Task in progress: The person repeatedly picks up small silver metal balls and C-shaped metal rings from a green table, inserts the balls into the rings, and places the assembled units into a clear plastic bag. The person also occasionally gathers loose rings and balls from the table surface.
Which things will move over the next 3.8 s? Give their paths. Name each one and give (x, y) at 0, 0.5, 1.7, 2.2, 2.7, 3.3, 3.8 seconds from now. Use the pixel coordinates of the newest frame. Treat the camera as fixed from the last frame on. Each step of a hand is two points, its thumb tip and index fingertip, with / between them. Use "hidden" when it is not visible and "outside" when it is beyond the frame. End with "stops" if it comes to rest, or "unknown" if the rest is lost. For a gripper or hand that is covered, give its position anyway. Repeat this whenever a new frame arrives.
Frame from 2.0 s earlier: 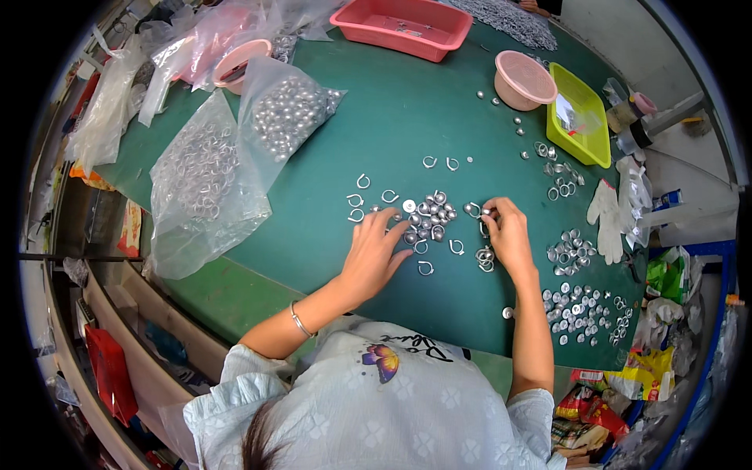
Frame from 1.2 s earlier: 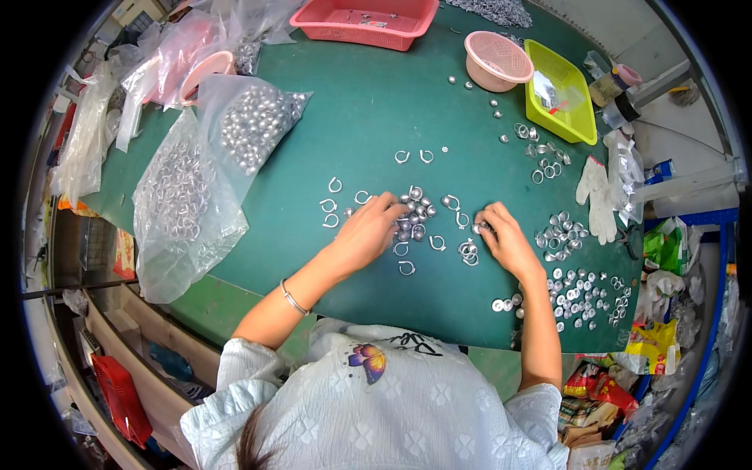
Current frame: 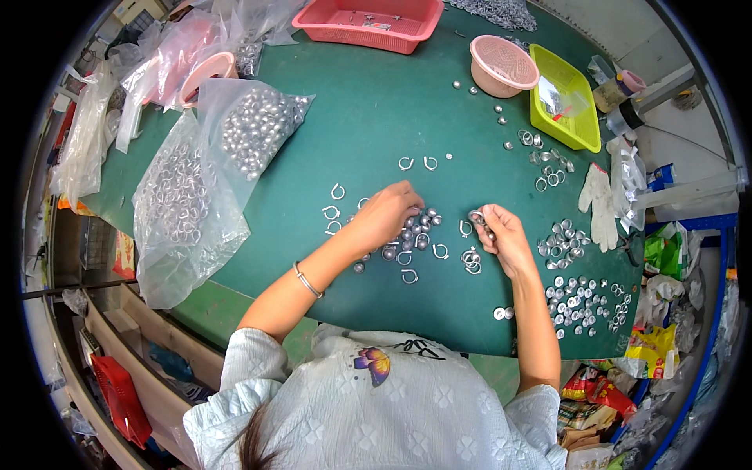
handful of silver metal balls: (489, 233) (471, 247) hidden (515, 275) (495, 266) (471, 293) (487, 302)
C-shaped silver ring: (476, 217) (456, 230) (468, 277) hidden hidden hidden hidden
C-shaped silver ring: hidden hidden hidden (407, 227) (430, 245) (459, 267) (462, 296)
left hand: (414, 213)/(420, 206) (451, 232)/(456, 225) (462, 271)/(465, 271) (405, 224)/(408, 216) (416, 266)/(422, 247) (449, 275)/(455, 265) (450, 298)/(460, 285)
right hand: (482, 209)/(474, 218) (465, 217)/(462, 234) (473, 276)/(474, 277) (528, 251)/(514, 256) (476, 258)/(478, 256) (472, 267)/(463, 272) (463, 300)/(468, 283)

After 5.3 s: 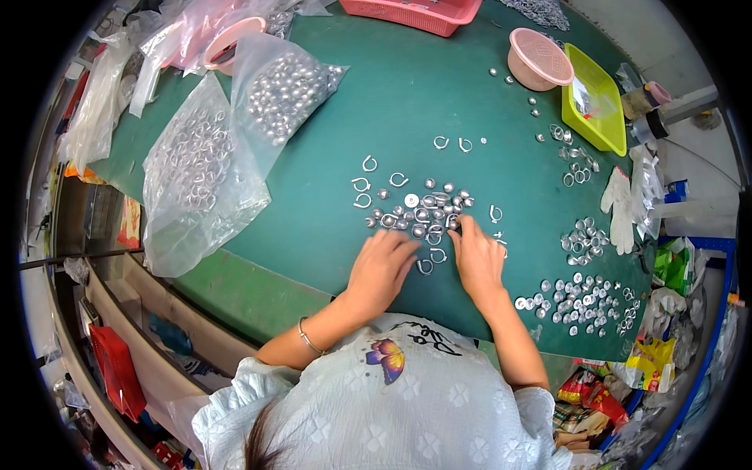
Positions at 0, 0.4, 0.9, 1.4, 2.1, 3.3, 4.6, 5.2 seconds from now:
handful of silver metal balls: hidden (498, 251) (470, 278) (477, 285) (481, 285) hidden hidden (474, 200)
C-shaped silver ring: (452, 223) (486, 224) (458, 251) (460, 263) (473, 265) (459, 291) hidden hidden
left hand: (414, 263)/(419, 248) (418, 243)/(426, 228) (453, 258)/(460, 243) (457, 252)/(465, 249) (464, 282)/(479, 258) (451, 292)/(453, 285) (393, 273)/(395, 257) (393, 259)/(405, 242)
right hand: (452, 233)/(462, 225) (502, 225)/(491, 225) (471, 252)/(459, 251) (478, 253)/(465, 266) (496, 256)/(468, 271) (467, 299)/(467, 295) (456, 213)/(468, 198) (465, 211)/(466, 205)

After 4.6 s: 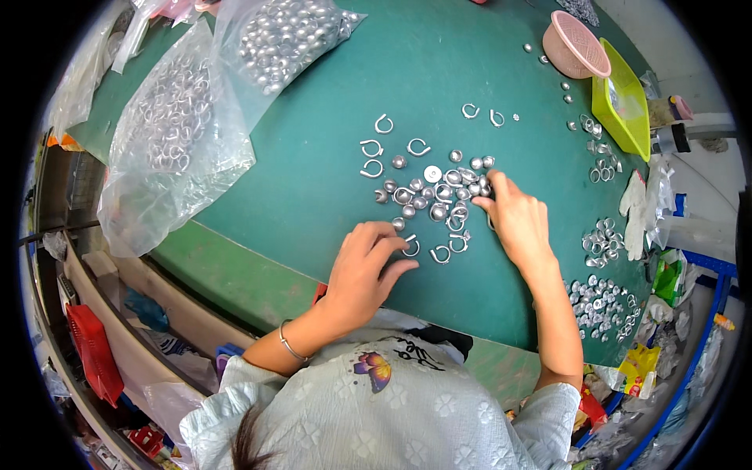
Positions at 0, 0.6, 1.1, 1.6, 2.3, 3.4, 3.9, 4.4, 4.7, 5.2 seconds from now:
handful of silver metal balls: hidden (504, 183) (422, 277) (427, 274) (430, 273) (425, 266) (412, 274) (411, 275) (412, 278) (415, 266)
left hand: (403, 260)/(408, 241) (408, 244)/(423, 224) (440, 242)/(465, 248) (435, 246)/(457, 249) (443, 246)/(456, 241) (422, 232)/(446, 237) (407, 230)/(434, 253) (413, 238)/(433, 255) (418, 243)/(437, 258) (413, 229)/(441, 236)
right hand: (479, 195)/(495, 180) (494, 194)/(494, 187) (443, 295)/(430, 284) (486, 184)/(483, 167) (484, 186)/(484, 170) (454, 249)/(447, 228) (472, 215)/(473, 204) (481, 220)/(491, 194) (472, 210)/(476, 193) (461, 240)/(457, 224)

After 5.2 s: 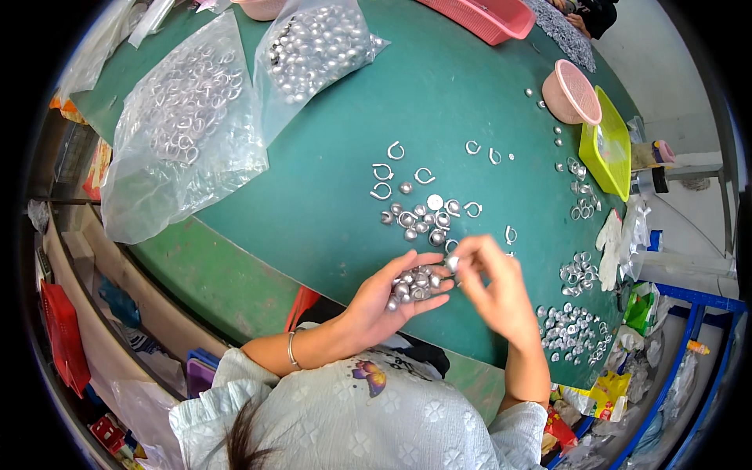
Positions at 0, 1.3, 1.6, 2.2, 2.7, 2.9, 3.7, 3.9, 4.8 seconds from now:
left hand: (415, 251)/(439, 260) (421, 256)/(442, 254) (417, 257)/(434, 256) (414, 249)/(438, 251) (405, 255)/(427, 261) (404, 260)/(426, 267) stops
right hand: (459, 265)/(457, 250) (450, 275)/(455, 259) (458, 218)/(460, 203) (443, 287)/(448, 263) (460, 251)/(462, 234) (440, 253)/(444, 234) (472, 251)/(468, 234) (470, 252)/(463, 237) (483, 238)/(471, 222)

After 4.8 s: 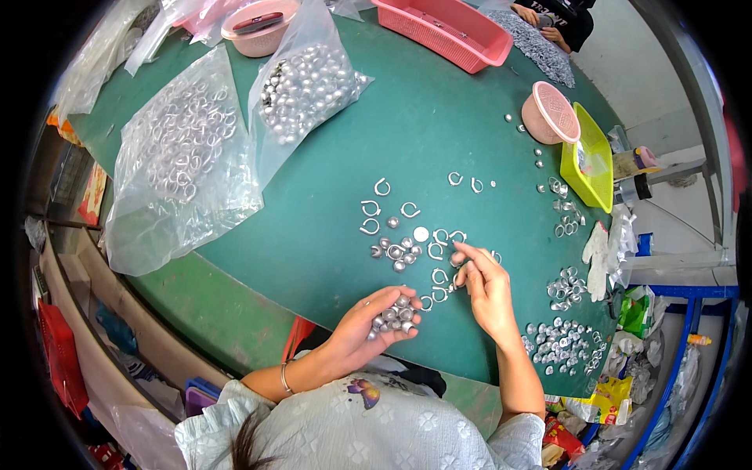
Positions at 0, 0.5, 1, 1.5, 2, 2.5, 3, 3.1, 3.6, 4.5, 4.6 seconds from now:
handful of silver metal balls: (392, 317) (390, 317) (389, 318) (387, 312) (394, 307) (365, 310) stops
left hand: (394, 290)/(412, 294) (390, 291)/(411, 294) (390, 291)/(410, 294) (388, 281)/(410, 289) (388, 277)/(410, 285) (359, 276)/(380, 284) (364, 277)/(382, 286) unknown
right hand: (467, 264)/(455, 249) (401, 271)/(413, 241) (424, 264)/(423, 250) (406, 332)/(391, 316) (412, 291)/(416, 274) (405, 257)/(403, 240) (422, 252)/(421, 236) (425, 246)/(421, 229) (382, 252)/(390, 234) (456, 198)/(437, 209) (465, 196)/(450, 209)

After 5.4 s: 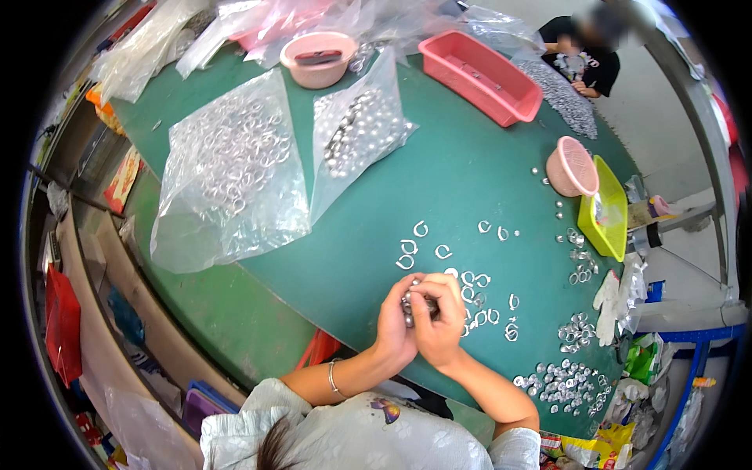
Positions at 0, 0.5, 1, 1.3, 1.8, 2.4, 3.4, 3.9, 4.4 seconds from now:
handful of silver metal balls: (415, 305) (415, 290) (332, 253) (325, 233) (338, 217) (368, 124) hidden hidden hidden
C-shaped silver ring: (503, 234) (503, 234) (503, 234) (503, 234) (503, 234) (503, 234) (493, 235) (500, 243) (486, 279)
C-shaped silver ring: (484, 227) (484, 227) (484, 227) (484, 227) (484, 227) (484, 227) (484, 227) (491, 243) (482, 277)
C-shaped silver ring: (419, 229) (419, 229) (419, 229) (419, 229) (419, 229) hidden (414, 234) (403, 246) (401, 251)
left hand: (407, 278)/(421, 280) (404, 262)/(417, 264) (321, 226)/(331, 221) (311, 203)/(324, 196) (330, 186)/(340, 174) (367, 90)/(374, 85) (412, 241)/(425, 222) (392, 253)/(412, 236) (401, 273)/(412, 250)
right hand: (415, 293)/(417, 287) (410, 296)/(415, 279) (368, 176)/(342, 144) (365, 162)/(350, 137) (380, 177)/(372, 164) (408, 193)/(400, 179) (492, 235)/(494, 221) (488, 246)/(490, 232) (481, 281)/(483, 268)

